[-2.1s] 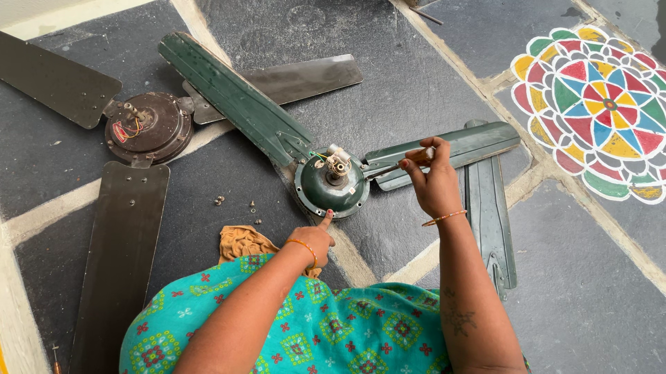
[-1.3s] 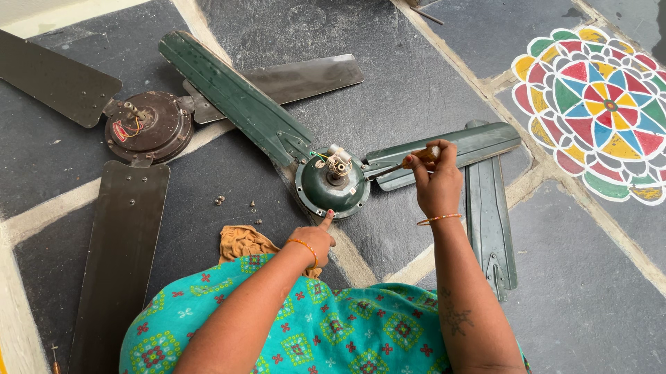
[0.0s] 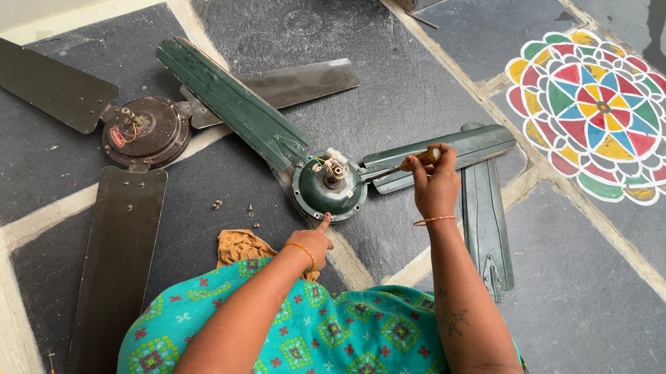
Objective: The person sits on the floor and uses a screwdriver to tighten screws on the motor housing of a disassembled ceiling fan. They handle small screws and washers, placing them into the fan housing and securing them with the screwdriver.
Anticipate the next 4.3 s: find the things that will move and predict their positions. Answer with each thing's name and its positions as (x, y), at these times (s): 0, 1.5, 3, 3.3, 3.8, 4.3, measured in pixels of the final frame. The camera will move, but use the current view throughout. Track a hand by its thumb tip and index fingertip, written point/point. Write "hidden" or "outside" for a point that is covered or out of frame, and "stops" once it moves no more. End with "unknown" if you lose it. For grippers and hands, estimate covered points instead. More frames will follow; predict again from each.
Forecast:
screwdriver with amber handle: (402, 167) (403, 168) (391, 166) (391, 167) (370, 180) hidden
right hand: (410, 156)/(431, 148) (411, 155)/(432, 142) (404, 162)/(406, 137) (402, 160)/(405, 137) (364, 185)/(371, 164) (385, 241)/(385, 237)

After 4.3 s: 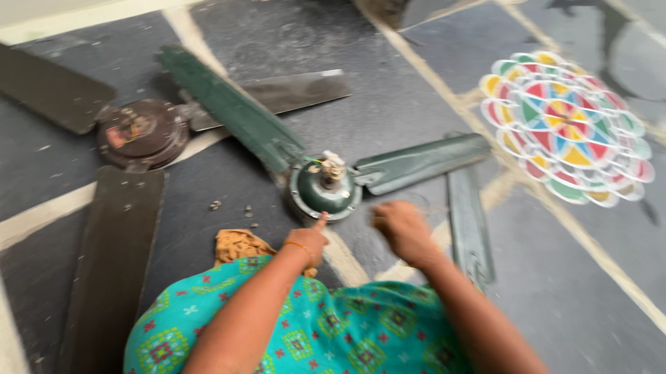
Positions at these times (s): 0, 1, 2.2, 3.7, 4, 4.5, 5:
screwdriver with amber handle: hidden hidden hidden (391, 178) (391, 178) (390, 176) (378, 167)
left hand: (313, 254)/(326, 246) (299, 237)/(306, 212) (316, 261)/(321, 231) (315, 262)/(321, 236) stops

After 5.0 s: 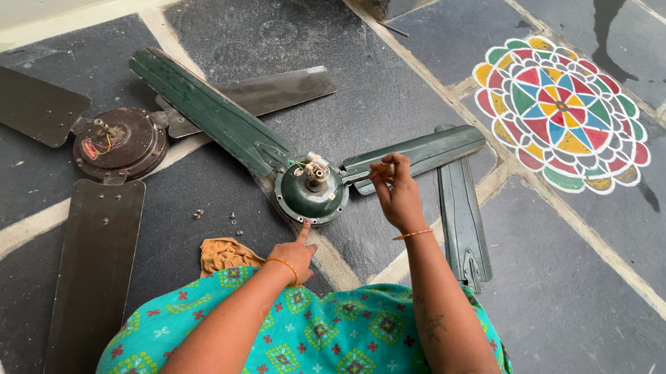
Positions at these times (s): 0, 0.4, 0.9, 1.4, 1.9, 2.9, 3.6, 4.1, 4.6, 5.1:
screwdriver with amber handle: (369, 177) (369, 173) (371, 172) (377, 173) (386, 172) (380, 172) (372, 175) (364, 180) (375, 174) (377, 173)
right hand: (375, 176)/(386, 160) (373, 173)/(383, 157) (376, 169)/(387, 156) (377, 167)/(403, 160) (395, 163)/(418, 159) (387, 170)/(402, 148) (376, 174)/(385, 153) (366, 182)/(372, 163) (382, 171)/(396, 154) (386, 171)/(398, 146)

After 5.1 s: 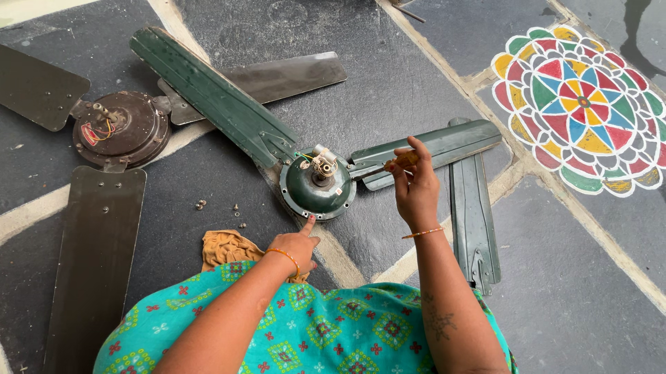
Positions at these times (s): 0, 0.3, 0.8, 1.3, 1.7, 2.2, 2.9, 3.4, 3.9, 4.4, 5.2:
screwdriver with amber handle: (386, 166) (390, 166) (395, 164) (391, 164) (384, 164) (378, 165) (379, 165) (391, 167) (398, 199) (327, 251) (316, 266)
left hand: (313, 267)/(316, 242) (312, 268)/(317, 242) (313, 269)/(317, 243) (312, 269)/(317, 243) (312, 268)/(315, 244) (311, 268)/(318, 245) (309, 268)/(319, 246) (310, 263)/(314, 248) (312, 258)/(314, 239) (212, 206)/(202, 188) (201, 207)/(186, 204)
right hand: (396, 165)/(410, 139) (401, 162)/(417, 140) (405, 160)/(425, 138) (399, 161)/(418, 137) (396, 161)/(407, 134) (390, 161)/(396, 140) (391, 161)/(405, 141) (406, 159)/(427, 150) (429, 184)/(442, 183) (352, 253)/(359, 241) (343, 279)/(342, 265)

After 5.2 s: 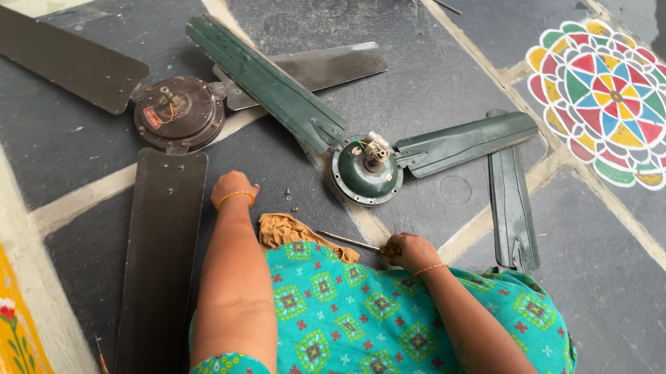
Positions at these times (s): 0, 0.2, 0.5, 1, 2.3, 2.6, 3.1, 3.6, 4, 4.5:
screwdriver with amber handle: (366, 246) (367, 246) (366, 246) (367, 245) (388, 246) stops
small metal screw with washer: hidden hidden hidden hidden (365, 204) (383, 212) (391, 203) (406, 195) stops
left hand: (257, 189)/(242, 186) (255, 188)/(240, 187) (255, 189)/(241, 188) (250, 189)/(240, 189) (365, 197)/(364, 203) (380, 207)/(380, 214) (378, 205)/(376, 208) (371, 209)/(370, 209) (378, 222)/(376, 218) (388, 243)/(395, 206)
right hand: (391, 259)/(390, 247) (391, 260)/(389, 247) (391, 261)/(388, 247) (389, 260)/(388, 247) (385, 225)/(391, 211) (389, 216)/(391, 207) (394, 206)/(396, 200) (410, 197)/(409, 189) stops

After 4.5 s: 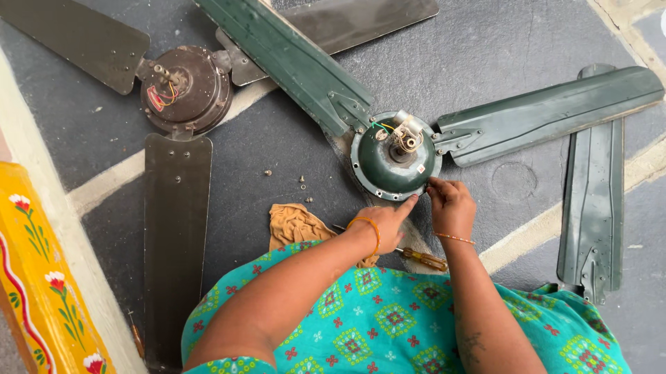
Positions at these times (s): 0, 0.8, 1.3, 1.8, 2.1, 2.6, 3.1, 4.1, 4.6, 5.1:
screwdriver with amber handle: (401, 250) (401, 250) (401, 250) (401, 250) (401, 250) (401, 250) (401, 250) (401, 250) (390, 255) (406, 270)
small metal screw with washer: (428, 184) (424, 184) (420, 184) (418, 182) (426, 175) (422, 178) (416, 181) (413, 180) hidden hidden
left hand: (400, 235)/(413, 193) (387, 234)/(415, 193) (381, 233)/(413, 194) (378, 227)/(410, 194) (376, 222)/(407, 193) (377, 221)/(408, 191) (377, 219)/(409, 191) (374, 219)/(402, 189) (351, 230)/(356, 179) (350, 243)/(342, 185)
right hand: (430, 188)/(432, 179) (426, 189)/(429, 177) (421, 185)/(425, 179) (419, 185)/(424, 178) (427, 179)/(430, 172) (423, 180)/(426, 172) (417, 183)/(422, 174) (402, 202)/(418, 200) (407, 259)/(417, 245) (426, 251)/(439, 240)

